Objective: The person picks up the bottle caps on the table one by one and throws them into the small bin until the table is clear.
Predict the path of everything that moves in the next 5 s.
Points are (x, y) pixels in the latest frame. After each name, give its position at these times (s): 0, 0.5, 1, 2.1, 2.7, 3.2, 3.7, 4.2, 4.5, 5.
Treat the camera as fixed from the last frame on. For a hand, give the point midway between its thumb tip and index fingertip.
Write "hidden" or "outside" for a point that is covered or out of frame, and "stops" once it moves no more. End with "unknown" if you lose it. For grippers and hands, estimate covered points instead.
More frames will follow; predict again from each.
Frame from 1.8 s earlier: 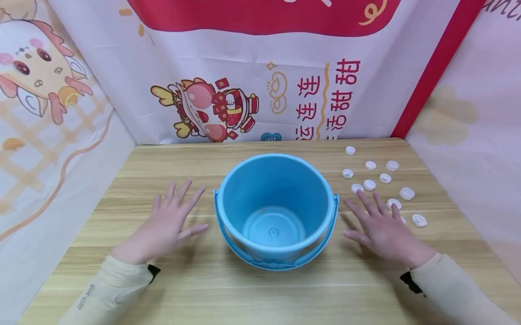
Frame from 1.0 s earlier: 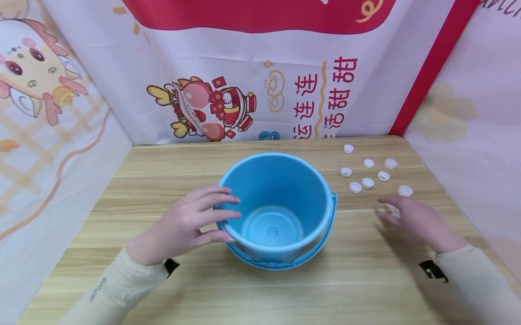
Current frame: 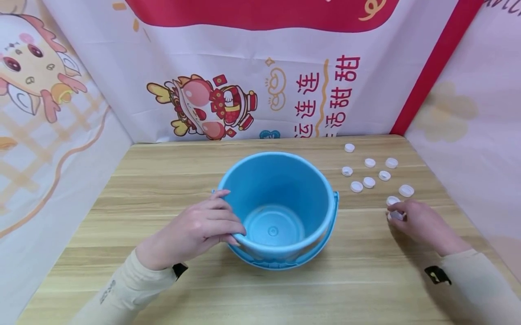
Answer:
white bottle cap: (397, 216) (375, 185) (342, 157) (272, 173) (257, 176) (263, 211) stops
right hand: (383, 215) (364, 187) (330, 160) (260, 178) (245, 180) (255, 169) (324, 154) (367, 173) (363, 180) (360, 183)

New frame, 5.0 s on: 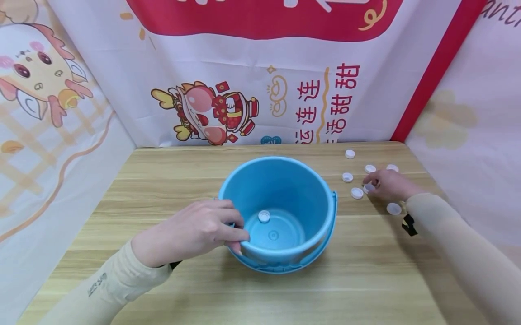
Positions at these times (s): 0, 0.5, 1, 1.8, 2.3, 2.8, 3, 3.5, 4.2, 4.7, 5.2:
white bottle cap: (369, 188) (370, 188) (370, 174) (332, 151) (306, 155) (287, 165) (285, 169) (281, 191) (287, 218) stops
right hand: (360, 188) (360, 189) (361, 175) (320, 157) (296, 163) (279, 172) (276, 176) (273, 180) (301, 155) (337, 162) (349, 185)

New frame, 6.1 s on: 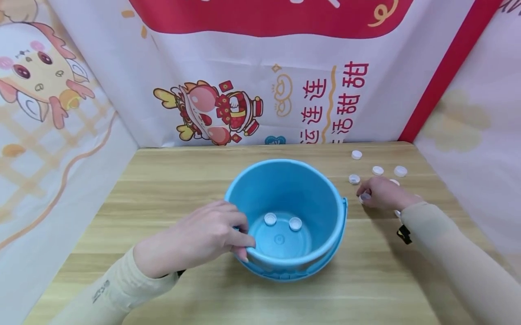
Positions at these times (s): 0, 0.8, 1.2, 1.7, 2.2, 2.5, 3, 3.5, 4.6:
white bottle cap: (365, 196) (368, 178) (367, 158) (348, 143) (332, 140) (323, 141) (298, 151) (286, 158) (286, 216)
right hand: (354, 200) (356, 180) (356, 162) (338, 149) (322, 145) (313, 148) (289, 159) (276, 163) (287, 160)

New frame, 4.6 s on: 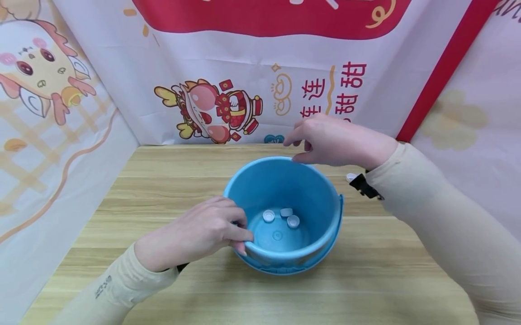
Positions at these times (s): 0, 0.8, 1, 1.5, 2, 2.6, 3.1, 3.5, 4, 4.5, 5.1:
white bottle cap: (397, 210) (397, 210) (397, 210) (397, 210) (397, 210) (395, 208) (388, 165) (366, 143) (331, 128) (301, 133) (287, 145)
right hand: (286, 157) (358, 169) (375, 182) (387, 210) (387, 213) (385, 209) (376, 170) (357, 147) (323, 135) (292, 142) (279, 155)

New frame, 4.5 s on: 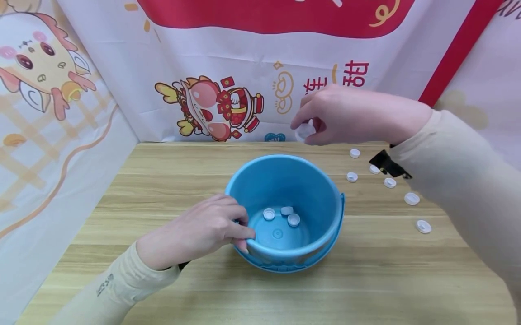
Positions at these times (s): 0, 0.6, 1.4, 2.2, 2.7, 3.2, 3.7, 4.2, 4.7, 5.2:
white bottle cap: (305, 131) (291, 143) (286, 154) (278, 224) stops
right hand: (296, 141) (282, 154) (278, 163) (313, 150) (348, 154) (348, 173) (344, 178) stops

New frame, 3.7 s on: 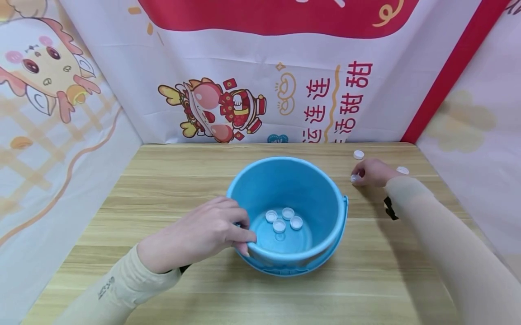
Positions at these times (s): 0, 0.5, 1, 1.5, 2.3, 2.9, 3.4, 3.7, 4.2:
white bottle cap: (356, 179) (356, 179) (355, 178) (357, 180) (357, 144) (347, 124) (335, 137) (331, 140) (326, 141)
right hand: (347, 180) (348, 180) (347, 180) (346, 180) (343, 145) (335, 125) (324, 138) (322, 142) (319, 143)

